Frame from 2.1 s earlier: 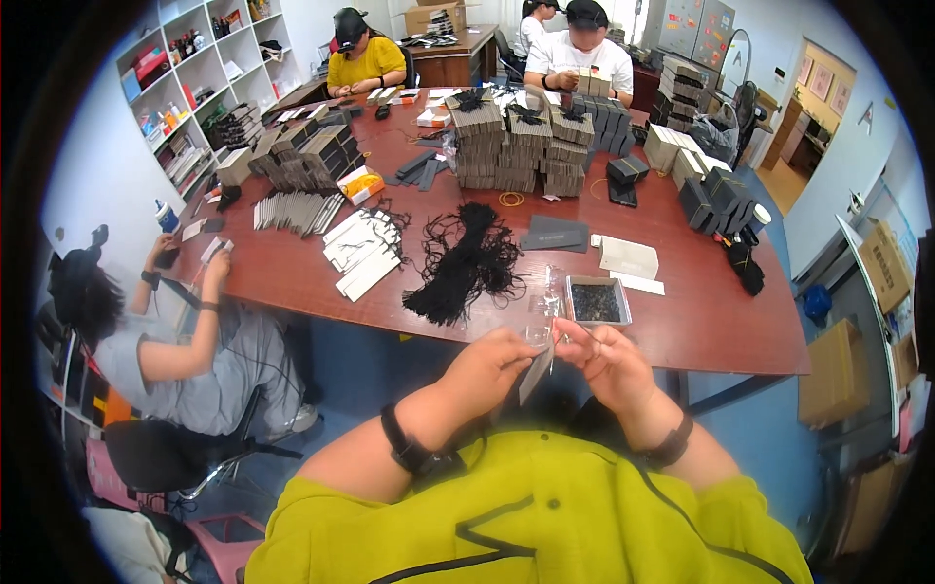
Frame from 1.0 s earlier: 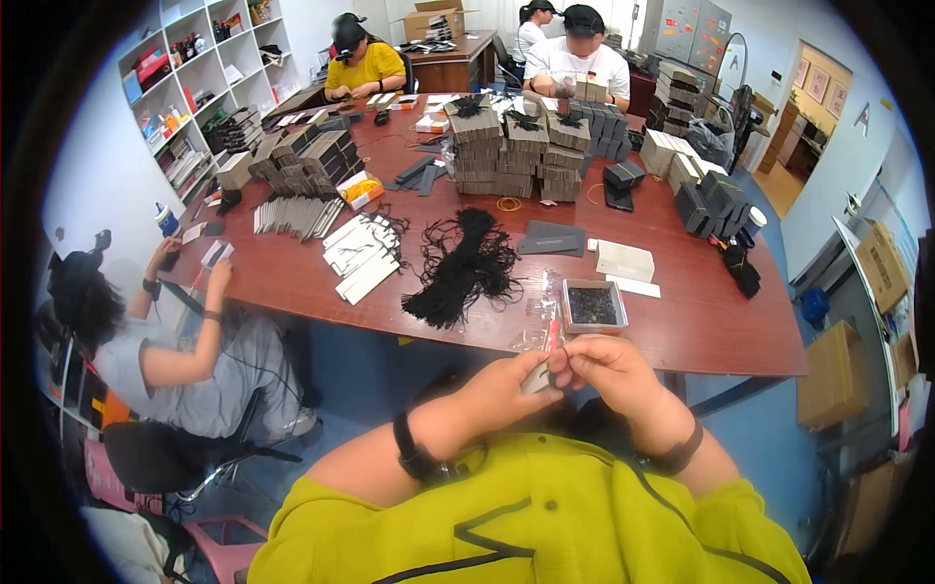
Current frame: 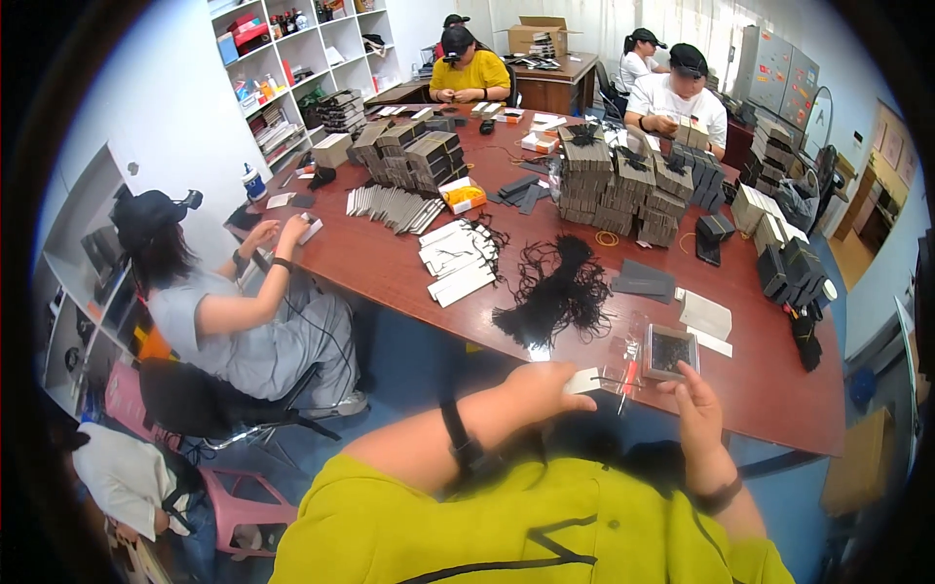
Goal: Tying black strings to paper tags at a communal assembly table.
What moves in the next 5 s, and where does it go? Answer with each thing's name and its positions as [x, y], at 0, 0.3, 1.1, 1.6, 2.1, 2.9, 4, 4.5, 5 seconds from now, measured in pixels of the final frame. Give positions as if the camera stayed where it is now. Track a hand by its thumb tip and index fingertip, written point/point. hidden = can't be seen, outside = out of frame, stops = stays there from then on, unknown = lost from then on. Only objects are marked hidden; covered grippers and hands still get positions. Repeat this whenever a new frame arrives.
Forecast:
white paper tag: [581, 383] [451, 273] hidden hidden hidden hidden hidden hidden hidden
black string: [628, 383] [488, 263] hidden hidden hidden hidden hidden hidden hidden
white paper tag: [710, 342] [710, 342] [710, 342] [710, 342] [710, 342] [710, 342] [706, 361] [633, 418] [613, 425]
black string: hidden hidden [562, 264] [579, 204] [582, 229] [598, 292] hidden hidden hidden
left hand: [590, 397]/[569, 380] [480, 278]/[475, 268] [565, 263]/[556, 265] [581, 162]/[578, 173] [604, 210]/[595, 211] [599, 290]/[591, 283] [606, 407]/[609, 398] [605, 410]/[616, 396] [598, 403]/[601, 393]
right hand: [684, 386]/[682, 365] [719, 385]/[724, 370] [707, 390]/[715, 380] [704, 389]/[712, 381] [703, 387]/[711, 379] [703, 389]/[709, 381] [712, 384]/[709, 386] [643, 433]/[641, 433] [612, 438]/[611, 440]

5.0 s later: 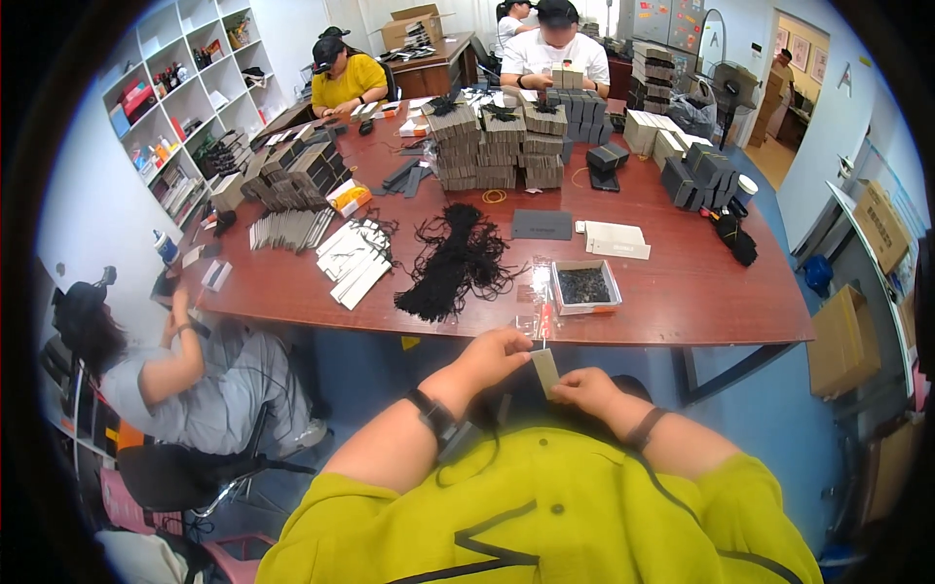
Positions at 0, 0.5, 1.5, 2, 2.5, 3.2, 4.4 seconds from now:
white paper tag: [546, 374] [544, 378] [547, 359] stops
black string: hidden hidden hidden [472, 251] [452, 187] [533, 334] [550, 329]
left hand: [526, 357]/[526, 347] [537, 365]/[538, 351] [536, 347]/[532, 341] [486, 261]/[486, 256] [455, 166]/[451, 167] [527, 337]/[523, 338] [513, 327]/[511, 335]
right hand: [554, 388]/[555, 391] [551, 396]/[550, 397] [553, 381]/[558, 386] [560, 397]/[562, 392] [584, 375]/[580, 368] [531, 351]/[523, 340] [585, 313]/[585, 319]

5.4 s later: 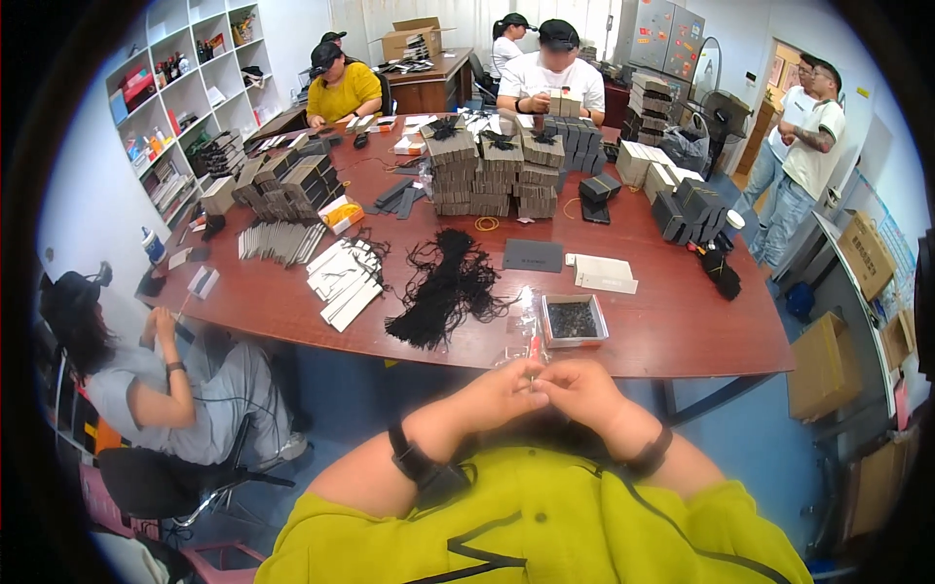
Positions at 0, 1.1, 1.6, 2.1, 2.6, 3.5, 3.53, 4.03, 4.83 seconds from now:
black string: [532, 380] [527, 366] [533, 356] [540, 351] [541, 351] [541, 362] [541, 362] [566, 327] [541, 369]
left hand: [544, 402]/[549, 374] [527, 364]/[524, 367] [534, 354]/[533, 357] [535, 354]/[533, 354] [537, 358]/[533, 357] [537, 365]/[539, 367] [537, 365]/[539, 368] [488, 344]/[487, 346] [537, 380]/[541, 361]
right hand: [536, 384]/[534, 383] [580, 309]/[580, 311] [577, 314]/[574, 315] [553, 343]/[549, 342] [551, 351]/[548, 347] [547, 368]/[554, 360] [547, 368]/[556, 359] [658, 305]/[672, 302] [546, 370]/[557, 361]

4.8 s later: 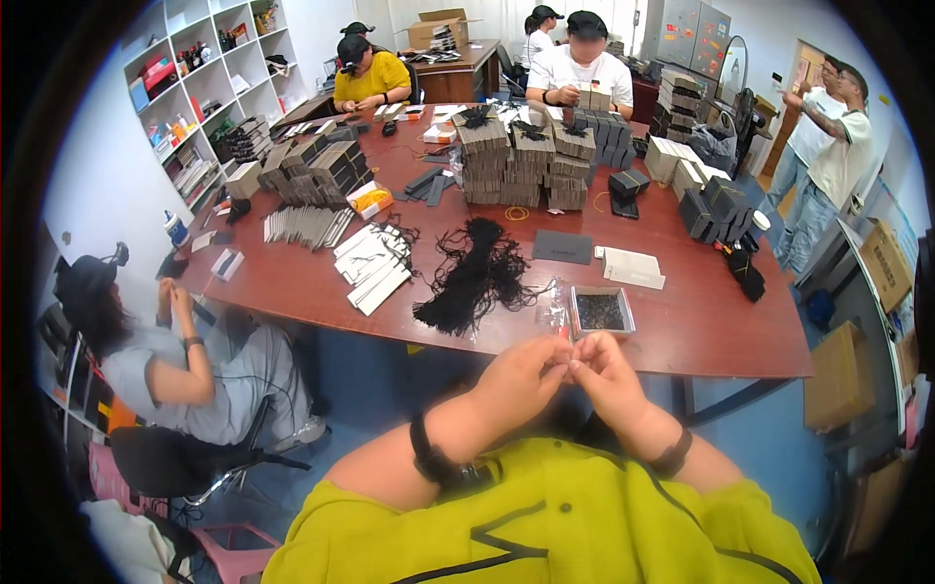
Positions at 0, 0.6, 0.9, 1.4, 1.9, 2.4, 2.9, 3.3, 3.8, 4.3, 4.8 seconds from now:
black string: [570, 359] [574, 364] [575, 364] [570, 381] [570, 379] [562, 364] [557, 367] [557, 367] [558, 372] [556, 372] [561, 353]
left hand: [565, 370]/[571, 351] [561, 375]/[561, 352] [559, 376]/[558, 365] [561, 385]/[563, 376] [563, 383]/[561, 377] [547, 363]/[544, 359] [542, 366]/[537, 364] [546, 368]/[541, 366] [549, 378]/[545, 372] [548, 379]/[548, 382] [550, 337]/[558, 343]
right hand: [574, 360]/[586, 351] [587, 358]/[602, 351] [590, 357]/[606, 349] [577, 384]/[595, 366] [575, 384]/[586, 368] [573, 369]/[569, 358] [569, 376]/[569, 372] [566, 376]/[567, 373] [564, 378]/[567, 371] [566, 377]/[568, 375] [565, 353]/[567, 347]

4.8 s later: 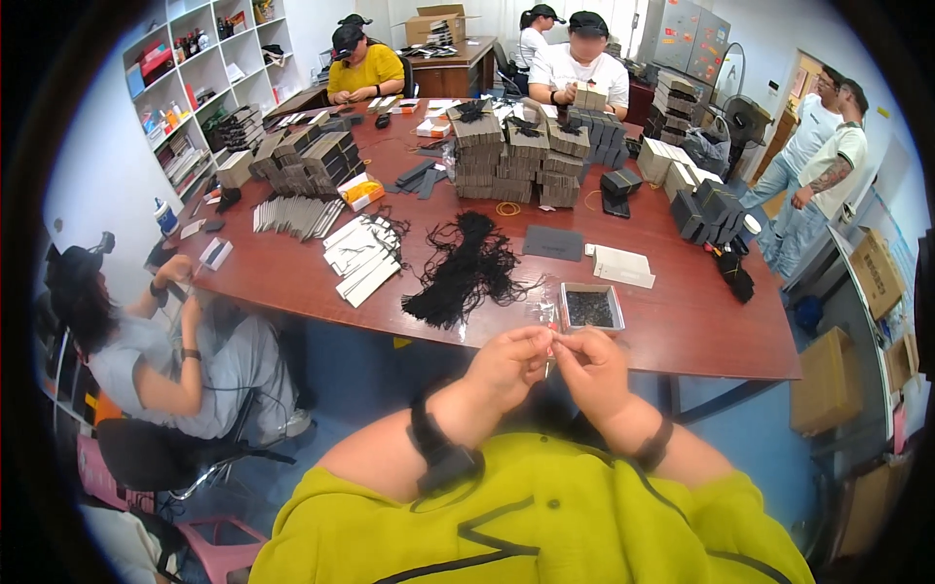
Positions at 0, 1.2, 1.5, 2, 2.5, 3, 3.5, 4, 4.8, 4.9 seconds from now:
black string: [552, 347] [574, 371] [567, 368] [573, 367] [575, 380] [568, 368] [561, 362] stops
left hand: [541, 331]/[549, 337] [564, 380]/[567, 367] [560, 373]/[564, 364] [560, 376]/[563, 363] [564, 385]/[570, 374] [564, 380]/[560, 377] [562, 374]/[557, 362] [559, 370]/[559, 359] [548, 378]/[547, 370] [545, 375]/[543, 367]
right hand: [555, 348]/[558, 342] [576, 377]/[577, 375] [574, 375]/[575, 368] [575, 374]/[579, 368] [579, 383]/[580, 379] [574, 374]/[578, 367] [574, 361]/[569, 361] [574, 361]/[570, 362] stops

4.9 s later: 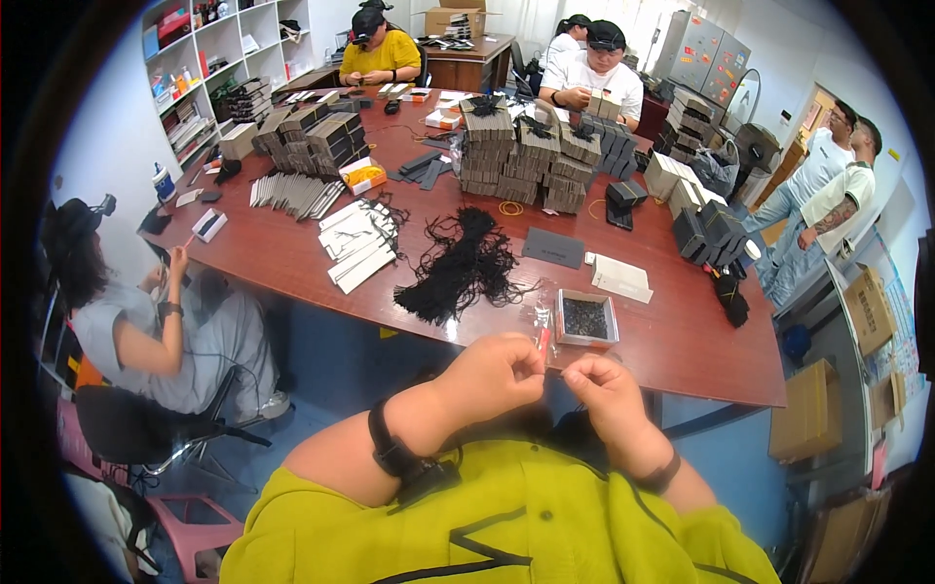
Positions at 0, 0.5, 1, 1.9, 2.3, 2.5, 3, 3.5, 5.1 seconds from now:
white paper tag: hidden [532, 376] [532, 376] [532, 376] [532, 376] [532, 376] [523, 384] [490, 415] hidden
black string: [554, 371] [542, 369] [547, 393] [536, 365] [537, 365] [539, 366] [540, 382] [516, 409] hidden
left hand: [536, 382]/[535, 374] [550, 401]/[556, 355] [538, 391]/[541, 365] [506, 376]/[497, 378] [503, 376]/[494, 379] [491, 370]/[482, 373] [489, 401]/[484, 403] [491, 415]/[484, 417] [519, 375]/[531, 367]
right hand: [567, 376]/[562, 377] [555, 378]/[550, 378] [550, 394]/[540, 392] [548, 384]/[552, 364] [545, 383]/[549, 367] [547, 379]/[551, 364] [542, 390]/[547, 388] [526, 407]/[521, 408] [570, 362]/[559, 365]

